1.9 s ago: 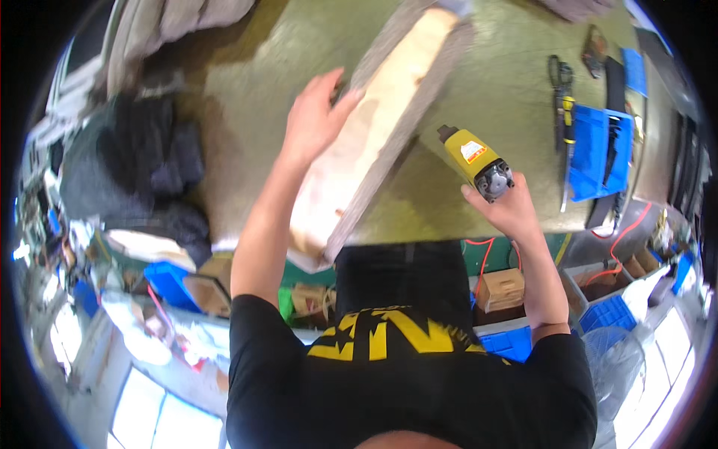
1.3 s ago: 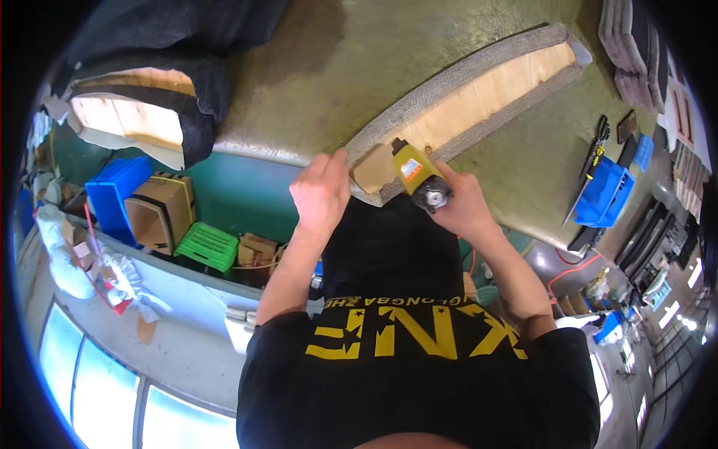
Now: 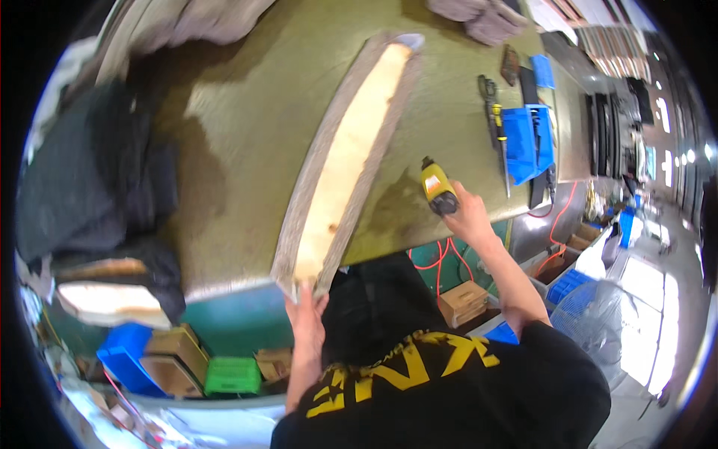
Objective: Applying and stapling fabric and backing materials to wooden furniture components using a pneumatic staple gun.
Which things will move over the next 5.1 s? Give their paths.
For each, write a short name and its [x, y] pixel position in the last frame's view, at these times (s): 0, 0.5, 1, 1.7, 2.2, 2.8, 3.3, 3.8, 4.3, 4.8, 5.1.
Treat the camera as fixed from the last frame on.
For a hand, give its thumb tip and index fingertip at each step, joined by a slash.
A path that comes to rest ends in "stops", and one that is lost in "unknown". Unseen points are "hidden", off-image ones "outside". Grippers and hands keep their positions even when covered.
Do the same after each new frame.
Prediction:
wooden board wrapped in grey-brown fabric: [351, 152] [295, 198] [342, 196] [351, 187] [353, 186] [339, 184] [334, 179] [344, 188] [344, 190] [350, 186] [349, 189]
yellow pneumatic staple gun: [438, 187] [466, 163] [466, 163] [466, 163] [466, 163] [466, 163] [463, 158] [359, 96] [361, 127] [372, 124] [374, 150]
left hand: [303, 284]/[296, 276] [179, 117]/[168, 84] [336, 208]/[296, 173] [362, 216]/[326, 179] [335, 122]/[331, 114] [311, 127]/[298, 96] [302, 128]/[288, 107] [327, 132]/[308, 100] [339, 147]/[307, 104] [331, 167]/[310, 144] [340, 173]/[317, 150]
right hand: [434, 214]/[438, 188] [257, 251]/[236, 177] [340, 173]/[353, 144] [354, 148]/[352, 151] [360, 111]/[354, 125] [360, 152]/[360, 149] [451, 175]/[454, 153] [379, 125]/[385, 118] [382, 150]/[381, 142] [388, 148]/[382, 137] [390, 172]/[383, 160]

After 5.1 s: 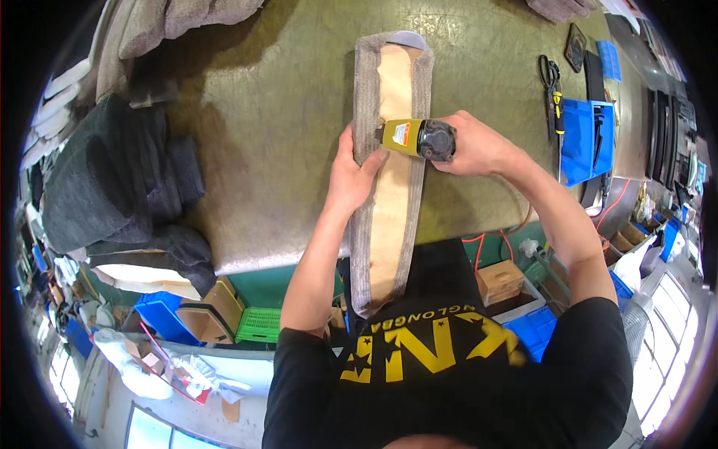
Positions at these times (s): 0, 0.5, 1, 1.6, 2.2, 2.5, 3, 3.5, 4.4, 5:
wooden board wrapped in grey-brown fabric: [390, 168] [396, 173] [395, 169] [396, 154] [401, 144] [400, 143] [402, 157] [403, 166] [381, 145] [330, 255]
yellow pneumatic staple gun: [416, 138] [417, 165] [426, 164] [420, 191] [416, 225] [416, 236] [415, 259] [410, 284] [416, 253] [513, 123]
left hand: [380, 151]/[358, 122] [380, 181]/[378, 171] [377, 193]/[376, 176] [380, 195]/[359, 163] [385, 221]/[380, 204] [381, 242]/[377, 217] [382, 258]/[377, 228] [385, 278]/[379, 247] [371, 261]/[361, 240] [247, 377]/[230, 314]
right hand: [435, 162]/[428, 146] [438, 185]/[431, 170] [437, 198]/[434, 182] [436, 209]/[427, 191] [434, 237]/[427, 220] [435, 250]/[431, 233] [434, 269]/[428, 251] [428, 291]/[421, 273] [436, 267]/[427, 248] [332, 269]/[290, 226]

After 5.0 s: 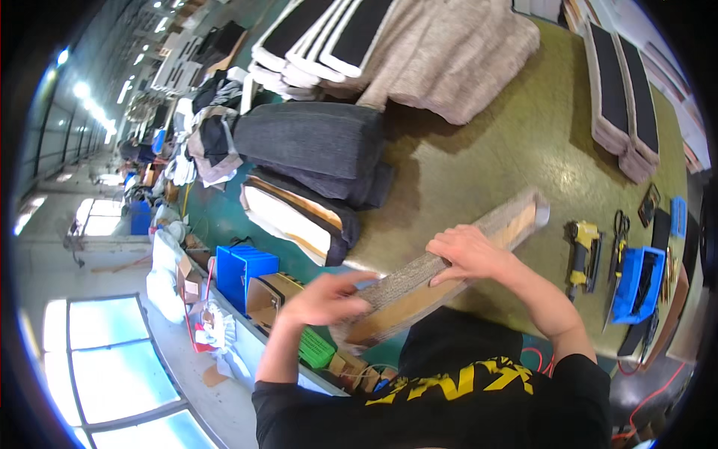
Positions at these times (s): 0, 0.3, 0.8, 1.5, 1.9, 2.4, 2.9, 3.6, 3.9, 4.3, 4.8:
wooden board wrapped in grey-brown fabric: [449, 267] [479, 207] [505, 239] [498, 239] [491, 241] [485, 241] [490, 249] [488, 248] [489, 248] [489, 240] [492, 231]
yellow pneumatic staple gun: [583, 254] [583, 254] [583, 254] [583, 254] [583, 254] [582, 248] [529, 186] [522, 203] [518, 212] [553, 213] [553, 213]
left hand: [356, 300]/[366, 269] [475, 274]/[449, 214] [506, 271]/[492, 231] [503, 206]/[495, 197] [507, 193]/[499, 168] [486, 191]/[482, 171] [496, 199]/[489, 172] [503, 213]/[491, 173] [504, 215]/[490, 173] [482, 255]/[470, 227] [489, 249]/[479, 225]
right hand: [439, 285]/[432, 247] [493, 206]/[492, 198] [523, 222]/[520, 226] [522, 194]/[514, 205] [505, 193]/[503, 198] [572, 264]/[592, 246] [529, 208]/[535, 204] [528, 219]/[533, 211] [523, 227]/[526, 219] [536, 236]/[547, 218] [501, 240]/[499, 244]

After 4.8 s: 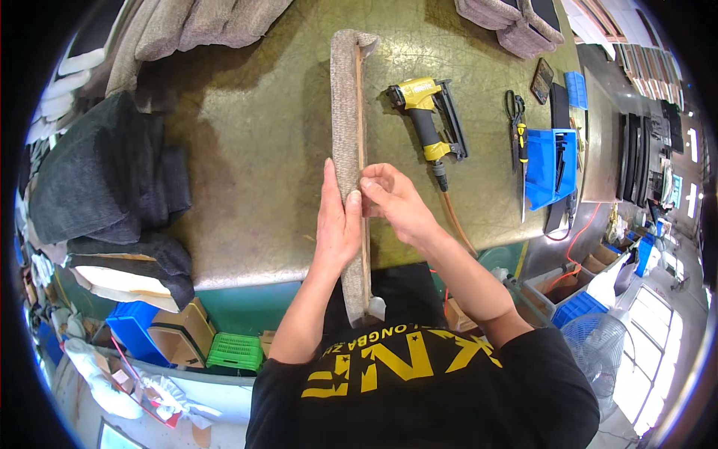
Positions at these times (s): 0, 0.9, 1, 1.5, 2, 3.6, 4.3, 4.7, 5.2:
wooden board wrapped in grey-brown fabric: [350, 168] [351, 170] [354, 172] [340, 187] [355, 193] [362, 184] [362, 180] [363, 177] [369, 182]
yellow pneumatic staple gun: [429, 117] [429, 117] [429, 117] [429, 112] [394, 135] [381, 205] [388, 216] [383, 233] [384, 261]
left hand: [353, 194]/[327, 165] [336, 142]/[333, 124] [344, 132]/[333, 109] [314, 170]/[296, 140] [332, 174]/[314, 143] [354, 212]/[340, 190] [352, 226]/[354, 216] [359, 232]/[355, 213] [360, 257]/[353, 228]
right hand: [366, 177]/[365, 182] [365, 146]/[361, 164] [366, 145]/[361, 161] [413, 142]/[433, 107] [408, 166]/[406, 157] [399, 219]/[392, 205] [403, 234]/[393, 213] [402, 240]/[395, 228] [408, 267]/[397, 252]

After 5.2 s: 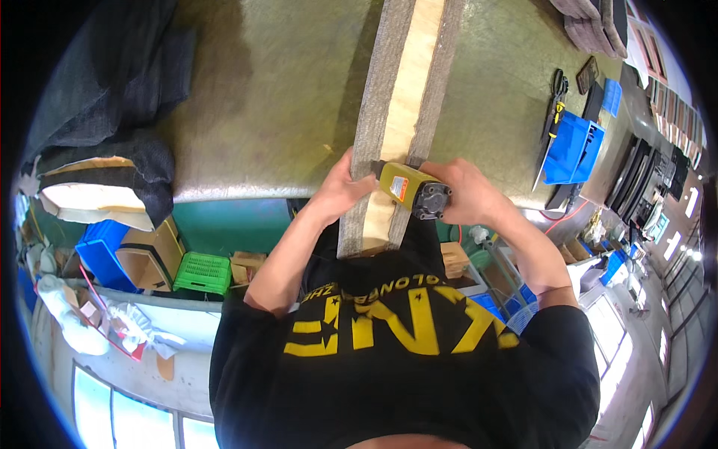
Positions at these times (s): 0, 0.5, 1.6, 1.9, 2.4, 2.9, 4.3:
wooden board wrapped in grey-brown fabric: [405, 103] [405, 118] [406, 94] [427, 121] [423, 117] [425, 118] [421, 107]
yellow pneumatic staple gun: [413, 190] [408, 217] [391, 243] [463, 113] [456, 83] [453, 75] [359, 138]
left hand: [378, 181]/[372, 149] [371, 211]/[371, 176] [357, 181]/[347, 149] [363, 113]/[359, 99] [318, 151]/[301, 138] [341, 153]/[309, 133] [367, 160]/[348, 139]
right hand: [434, 202]/[426, 184] [429, 228]/[420, 209] [416, 250]/[407, 227] [457, 153]/[469, 117] [339, 149]/[317, 132] [444, 123]/[449, 87] [392, 150]/[384, 126]

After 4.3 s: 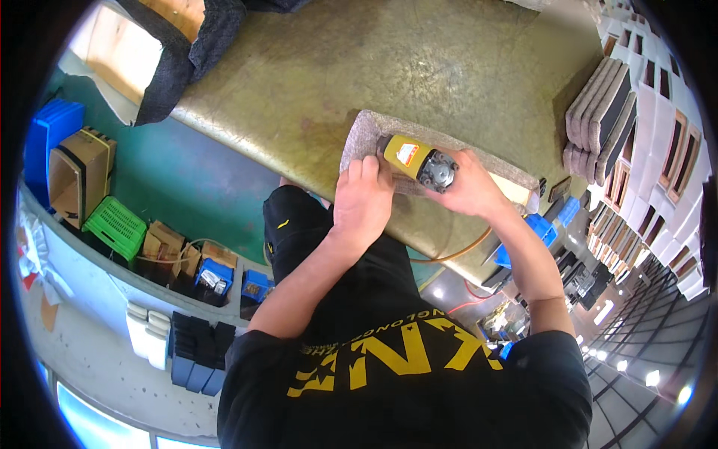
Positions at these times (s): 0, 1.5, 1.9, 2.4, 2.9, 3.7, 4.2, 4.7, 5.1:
wooden board wrapped in grey-brown fabric: [460, 163] [447, 170] [452, 167] [463, 175] [461, 178] [464, 137] [452, 152] stops
yellow pneumatic staple gun: [417, 162] [390, 210] [411, 189] [432, 221] [487, 236] [500, 234] stops
left hand: [387, 184]/[382, 157] [340, 199]/[352, 187] [342, 195]/[350, 186] [349, 178]/[355, 163] [420, 162]/[413, 130] [351, 190]/[355, 184] [328, 142]/[304, 120] [342, 147]/[333, 125] [348, 148]/[323, 116]
right hand: [428, 185]/[427, 163] [408, 228]/[406, 206] [415, 214]/[415, 191] [427, 244]/[431, 223] [451, 249]/[477, 239] [494, 109]/[480, 105] [362, 145]/[358, 115] [356, 147]/[346, 128] [458, 219]/[471, 202]

